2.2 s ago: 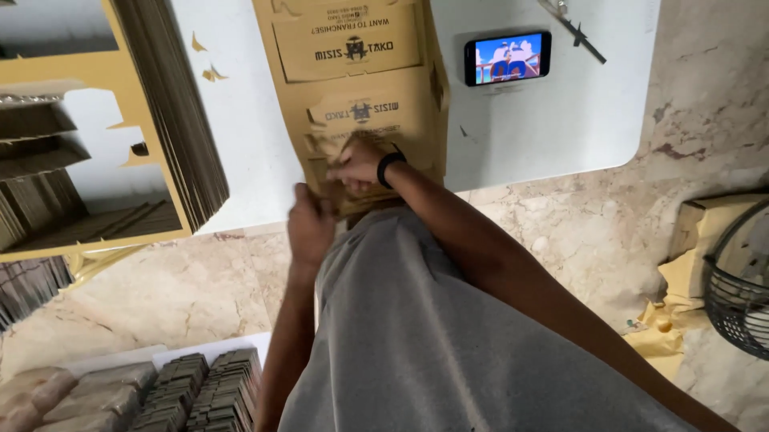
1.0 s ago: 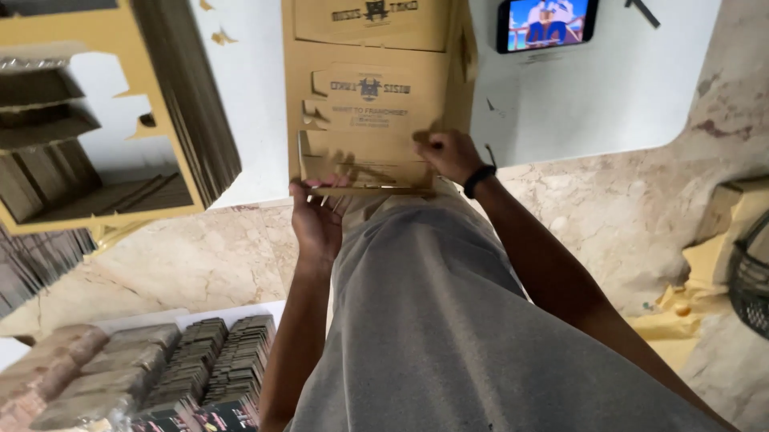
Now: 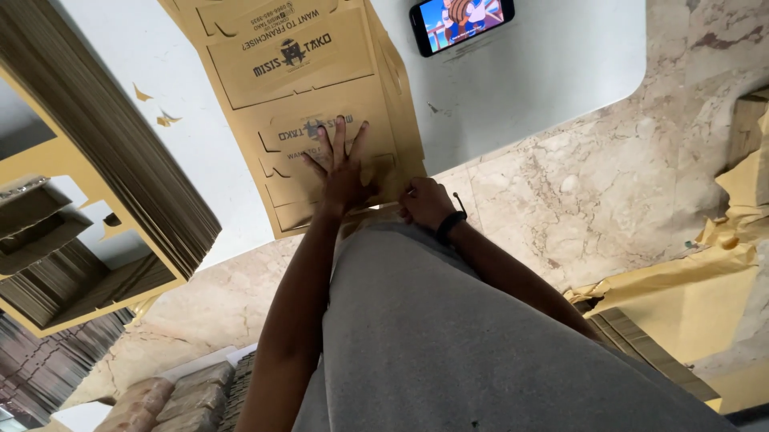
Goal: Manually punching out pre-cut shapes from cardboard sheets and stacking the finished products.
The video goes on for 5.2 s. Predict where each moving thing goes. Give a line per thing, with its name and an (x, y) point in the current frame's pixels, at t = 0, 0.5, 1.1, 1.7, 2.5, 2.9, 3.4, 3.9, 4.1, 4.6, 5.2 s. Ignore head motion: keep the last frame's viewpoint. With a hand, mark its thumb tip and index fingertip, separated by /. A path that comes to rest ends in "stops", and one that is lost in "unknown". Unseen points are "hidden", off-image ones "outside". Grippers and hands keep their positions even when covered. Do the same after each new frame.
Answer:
die-cut cardboard sheet frame: (306, 96) (301, 98) (296, 91) (290, 89) (292, 95) (290, 92) (293, 92) (290, 96) (290, 95) (291, 99) (295, 101)
printed cardboard box cutouts: (327, 162) (322, 164) (320, 158) (312, 157) (313, 162) stops
left hand: (375, 181)/(368, 128) (363, 166)/(352, 123) (356, 112)/(282, 83) (351, 112)/(277, 85) (357, 129)/(289, 90) (370, 127)/(289, 92) (359, 126)/(287, 91) (341, 121)/(289, 93) (349, 122)/(289, 94) (343, 133)/(335, 108) (367, 157)/(336, 109)
right hand: (399, 197)/(402, 198) (384, 151)/(393, 142) (367, 109)/(381, 102) (359, 113)/(370, 119) (382, 133)/(381, 132) (366, 139)/(384, 141) (368, 136)/(393, 151) (361, 143)/(377, 148) (355, 150)/(378, 157) (364, 133)/(366, 146) (372, 134)/(378, 144)

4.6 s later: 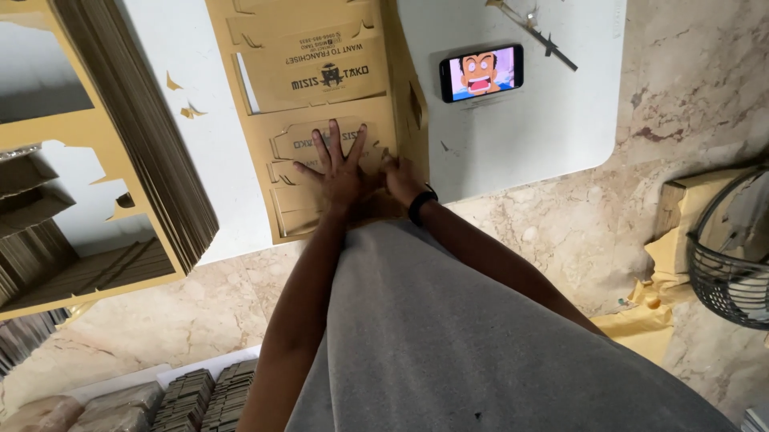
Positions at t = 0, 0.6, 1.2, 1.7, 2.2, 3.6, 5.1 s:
die-cut cardboard sheet frame: (324, 108) (325, 111) (324, 111) (324, 112) (324, 114) (321, 101) outside
left hand: (367, 148)/(369, 124) (382, 174)/(365, 125) (374, 178)/(364, 125) (385, 180)/(365, 128) (389, 180)/(366, 128) (251, 124)/(235, 89) outside
right hand: (384, 152)/(382, 164) (390, 154)/(395, 164) (389, 143)/(405, 141) (378, 129)/(378, 139) (382, 138)/(388, 145) (393, 123)/(387, 140) (151, 227)/(110, 178)

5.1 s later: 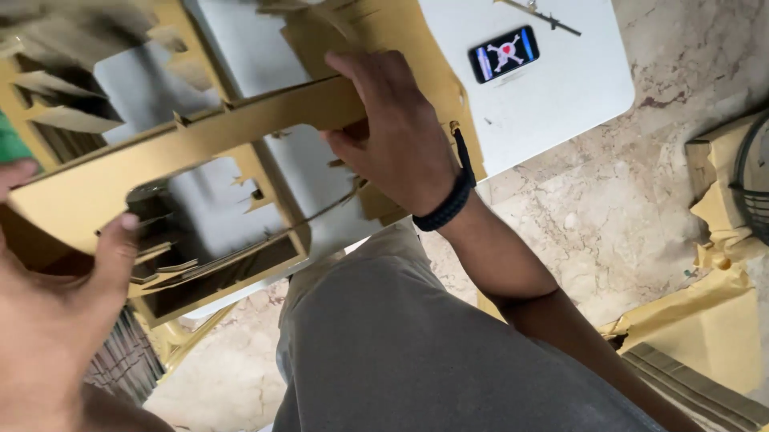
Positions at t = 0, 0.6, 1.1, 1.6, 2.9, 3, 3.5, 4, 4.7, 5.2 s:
die-cut cardboard sheet frame: (210, 138) (44, 168) (47, 189) (65, 157) (157, 157) stops
printed cardboard box cutouts: (390, 156) (390, 156) (390, 156) (390, 156) (397, 154) (405, 158) (396, 158) (397, 159) (405, 141) (445, 131)
left hand: (119, 216)/(39, 169) outside outside (2, 215)/outside (93, 219)/(0, 191) (148, 236)/(91, 209) (381, 206)/(350, 190) (387, 179)/(364, 189) (388, 158)/(384, 164) (420, 153)/(414, 157)
right hand: (331, 133)/(336, 60) (221, 151)/(182, 88) (207, 169)/(174, 116) (195, 144)/(176, 93) (368, 160)/(376, 140) (413, 169)/(423, 153) (442, 175)/(463, 154) (450, 160)/(459, 155) (470, 152)/(470, 151) (488, 132)/(495, 87)

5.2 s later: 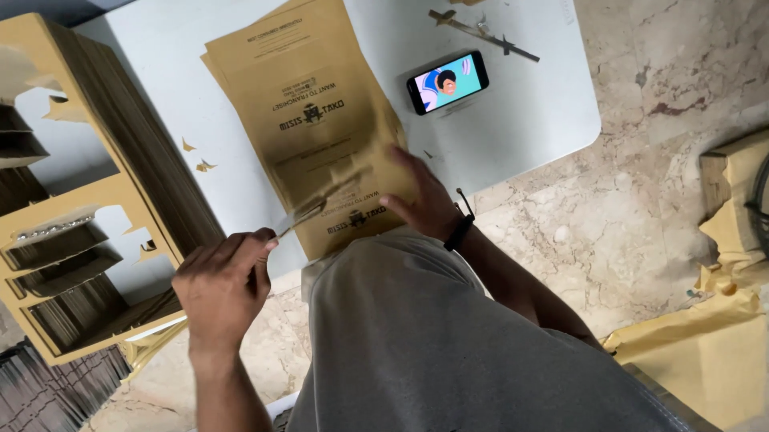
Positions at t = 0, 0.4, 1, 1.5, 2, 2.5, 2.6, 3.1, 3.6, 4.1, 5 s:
printed cardboard box cutouts: (336, 194) (348, 207) outside hidden hidden hidden hidden hidden hidden hidden hidden
left hand: (272, 239)/(270, 240) (290, 212)/(286, 217) (292, 212)/(262, 191) (321, 230)/(289, 229) (325, 240)/(301, 238) (316, 234)/(298, 241) (310, 233)/(296, 241) (298, 229)/(294, 230) (311, 234)/(306, 237) (303, 223)/(297, 227) (299, 224)/(299, 232)
right hand: (380, 198)/(394, 148) (383, 218)/(373, 205) outside outside (417, 178)/(425, 169) (406, 191)/(416, 180) (402, 195)/(408, 184) (401, 194)/(401, 185) (410, 196)/(411, 182) (299, 203)/(315, 216) (305, 223)/(322, 225)

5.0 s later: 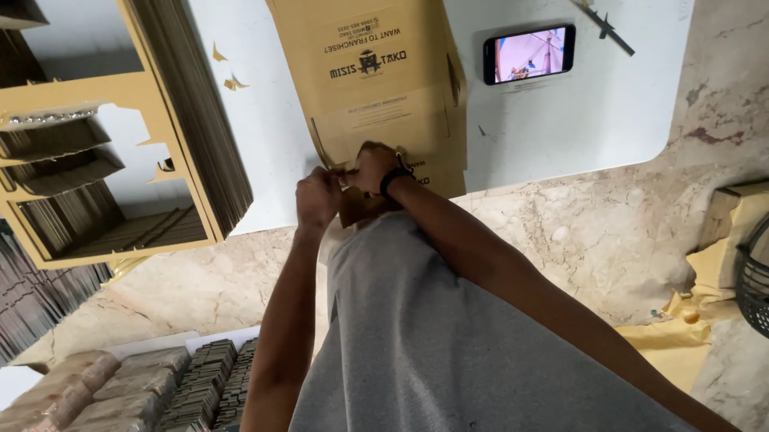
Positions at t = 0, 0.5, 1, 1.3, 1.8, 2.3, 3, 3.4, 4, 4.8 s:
printed die-cut cardboard sheet: (376, 90) (371, 95) (372, 92) (373, 95) (375, 85) (376, 95) (374, 86) (376, 92) (374, 88) (366, 77)
left hand: (332, 174)/(328, 182) (341, 167)/(333, 177) (344, 168)/(336, 186) (345, 180)/(336, 194) (338, 170)/(331, 184) (347, 179)/(340, 192) (343, 185)/(332, 189) (363, 186)/(347, 172) (358, 198)/(329, 183) (398, 156)/(378, 115)
right hand: (344, 177)/(362, 184) (349, 169)/(358, 173) (351, 177)/(363, 183) (356, 178)/(362, 184) (358, 172)/(366, 181) (359, 168)/(363, 174) (361, 179)/(373, 185) (356, 175)/(367, 178) (395, 160)/(400, 160) (447, 160)/(448, 150)

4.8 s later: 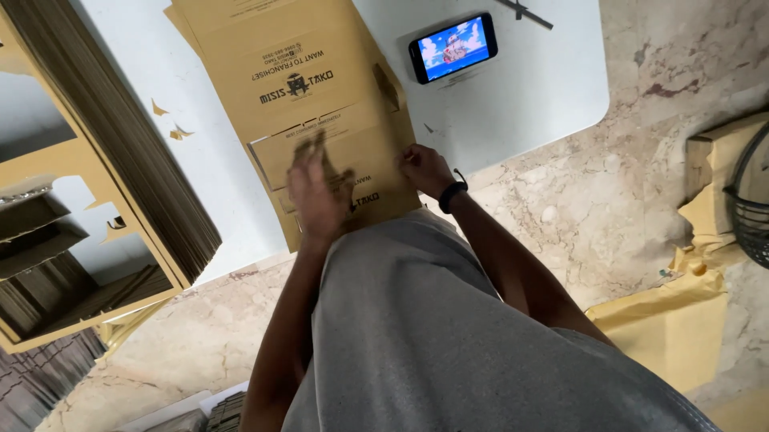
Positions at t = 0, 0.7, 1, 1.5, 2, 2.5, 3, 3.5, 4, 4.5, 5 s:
printed cardboard box cutout: (339, 172) (335, 168) (330, 170) (330, 173) (328, 173) (328, 169) (328, 170) (326, 163) (328, 170) (324, 155) (319, 124)
left hand: (348, 172)/(317, 138) (377, 153)/(341, 114) (388, 159)/(342, 114) (384, 159)/(343, 117) (379, 157)/(344, 121) (370, 167)/(350, 124) (346, 168)/(354, 129) (367, 177)/(351, 126) (367, 177)/(352, 134) (340, 184)/(331, 181) (303, 131)/(292, 135)
right hand: (400, 167)/(400, 157) (397, 155)/(399, 152) (392, 156)/(394, 155) (382, 157)/(390, 159) (372, 164)/(384, 165) (381, 164)/(389, 157) (378, 157)/(376, 159) (376, 151)/(377, 160) (379, 148)/(384, 163) (379, 132)/(372, 139) (345, 150)/(342, 123)

